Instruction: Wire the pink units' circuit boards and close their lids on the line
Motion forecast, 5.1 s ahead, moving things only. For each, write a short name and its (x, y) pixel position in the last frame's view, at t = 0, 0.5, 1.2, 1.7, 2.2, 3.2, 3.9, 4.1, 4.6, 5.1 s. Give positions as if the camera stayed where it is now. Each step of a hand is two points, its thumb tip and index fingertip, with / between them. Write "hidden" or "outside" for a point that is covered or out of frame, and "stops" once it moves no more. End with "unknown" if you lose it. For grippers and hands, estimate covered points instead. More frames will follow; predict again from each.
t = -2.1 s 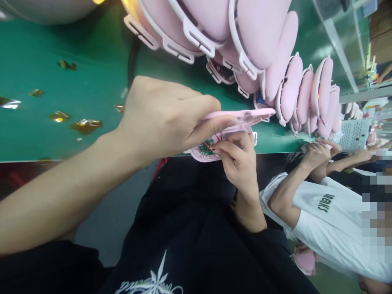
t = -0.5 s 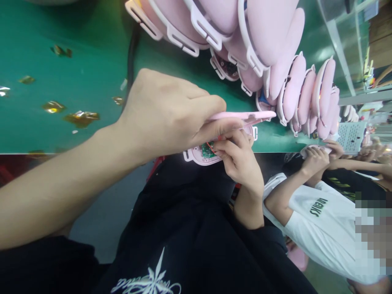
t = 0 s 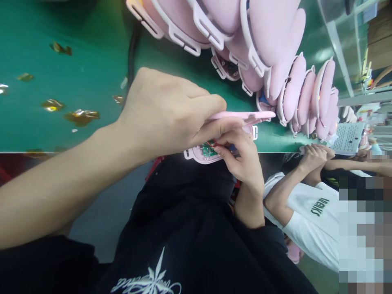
pink oval unit with padded lid: (228, 130) (230, 130) (230, 128) (230, 127) (231, 124) (232, 124) (232, 121) (233, 123) stops
left hand: (232, 122)/(209, 114) (236, 122)/(209, 112) (231, 123)/(210, 111) (240, 120)/(205, 115) (234, 121)/(204, 111) (233, 124)/(205, 114) (234, 118)/(205, 109) (230, 122)/(205, 110) stops
right hand: (216, 146)/(215, 146) (220, 148)/(213, 150) (219, 143)/(211, 147) (218, 139)/(211, 142) (218, 142)/(210, 144) (219, 140)/(212, 142) (216, 139)/(215, 137) (216, 142)/(208, 142) (218, 146)/(212, 146) (216, 153)/(213, 156)

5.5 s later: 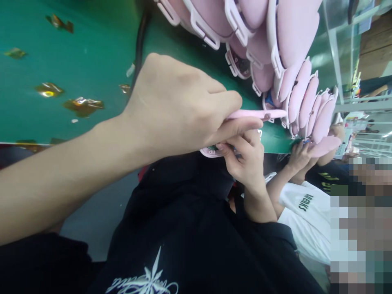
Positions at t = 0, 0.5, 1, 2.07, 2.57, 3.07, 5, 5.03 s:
pink oval unit with padded lid: (240, 123) (248, 124) (251, 124) (224, 136) (252, 149) (265, 140) hidden hidden
pink oval unit with padded lid: hidden hidden hidden (298, 98) (298, 98) (305, 99) (258, 143) (258, 143)
left hand: (242, 124)/(216, 114) (254, 126)/(219, 118) (245, 130)/(223, 113) (217, 172)/(225, 152) (257, 164)/(263, 163) (297, 117)/(313, 118) unknown
right hand: (221, 141)/(216, 142) (225, 144)/(223, 146) (228, 140)/(225, 146) (249, 169)/(250, 163) (263, 161)/(273, 155) (246, 162)/(251, 155) unknown

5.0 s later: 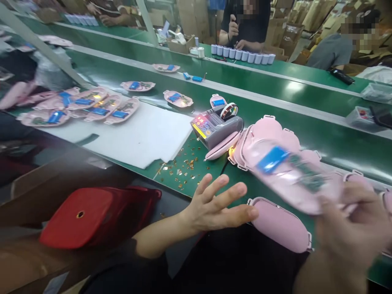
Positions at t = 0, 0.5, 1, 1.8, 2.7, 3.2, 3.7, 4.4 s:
pink oval unit with padded lid: (280, 225) (280, 225) (280, 225) (281, 221) (276, 215) stops
left hand: (245, 205)/(250, 203) (179, 152)/(177, 139) outside (275, 218)/(269, 199) (281, 214)/(272, 199) (279, 214)/(274, 200) (280, 214)/(274, 202) (280, 215)/(277, 204)

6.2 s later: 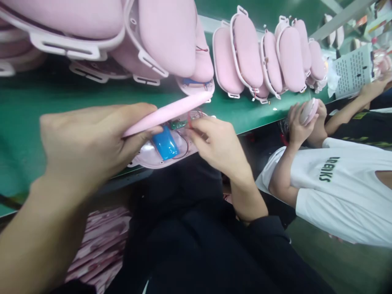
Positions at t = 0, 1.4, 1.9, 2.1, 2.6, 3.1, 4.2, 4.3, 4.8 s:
pink oval unit with padded lid: (168, 128) (169, 131) (169, 132) (173, 135) (176, 131) (186, 140) (253, 126) (253, 118) hidden
pink oval unit with padded lid: (167, 31) (167, 31) (167, 31) (167, 31) (167, 31) (167, 31) (167, 31) (163, 27) (211, 64)
left hand: (160, 129)/(154, 112) (143, 128)/(147, 113) (141, 131)/(147, 115) (152, 138)/(148, 119) (180, 169)/(188, 156) (177, 159)/(184, 137) (207, 115)/(220, 82) (196, 90)/(206, 55) (183, 99)/(194, 85)
right hand: (184, 126)/(181, 132) (196, 122)/(189, 125) (195, 120)/(191, 128) (195, 118)/(190, 122) (203, 142)/(207, 111) (195, 151)/(197, 127) (250, 141)/(258, 123) (262, 133)/(264, 119) unknown

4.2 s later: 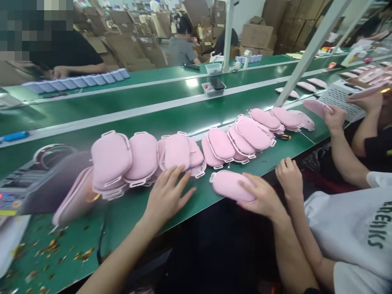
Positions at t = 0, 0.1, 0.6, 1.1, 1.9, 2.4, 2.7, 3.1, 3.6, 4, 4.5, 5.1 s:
pink oval unit with padded lid: (176, 152) (172, 154) (193, 160) (183, 202) (165, 210) (165, 204) (166, 204) (166, 205) (168, 202) (166, 201) (165, 202) (168, 200)
left hand: (191, 190)/(191, 172) (184, 177)/(184, 162) (172, 188)/(181, 177) (159, 231)/(160, 211) (140, 215)/(145, 204) (129, 207)/(136, 200) (134, 211)/(136, 204) (134, 213)/(136, 209) (136, 213)/(135, 207) (133, 213)/(135, 206) (131, 214)/(134, 206) (135, 214)/(136, 207)
right hand: (238, 198)/(236, 182) (248, 188)/(243, 176) unknown

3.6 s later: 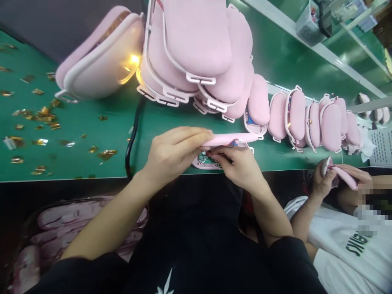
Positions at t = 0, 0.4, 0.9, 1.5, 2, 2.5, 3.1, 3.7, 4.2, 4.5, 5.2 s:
pink oval unit with padded lid: (222, 148) (215, 144) (213, 146) (217, 146) (223, 148) (228, 149) (227, 148) (226, 149) (225, 150) (222, 147) (220, 144)
right hand: (212, 155)/(206, 156) (210, 152)/(204, 153) (209, 155)/(205, 156) (210, 157)/(205, 158) (237, 159)/(236, 146) (233, 161)/(221, 152) (222, 147)/(218, 175) (216, 145)/(203, 172) (203, 185)/(205, 182) (209, 160)/(207, 159) (210, 150)/(209, 153)

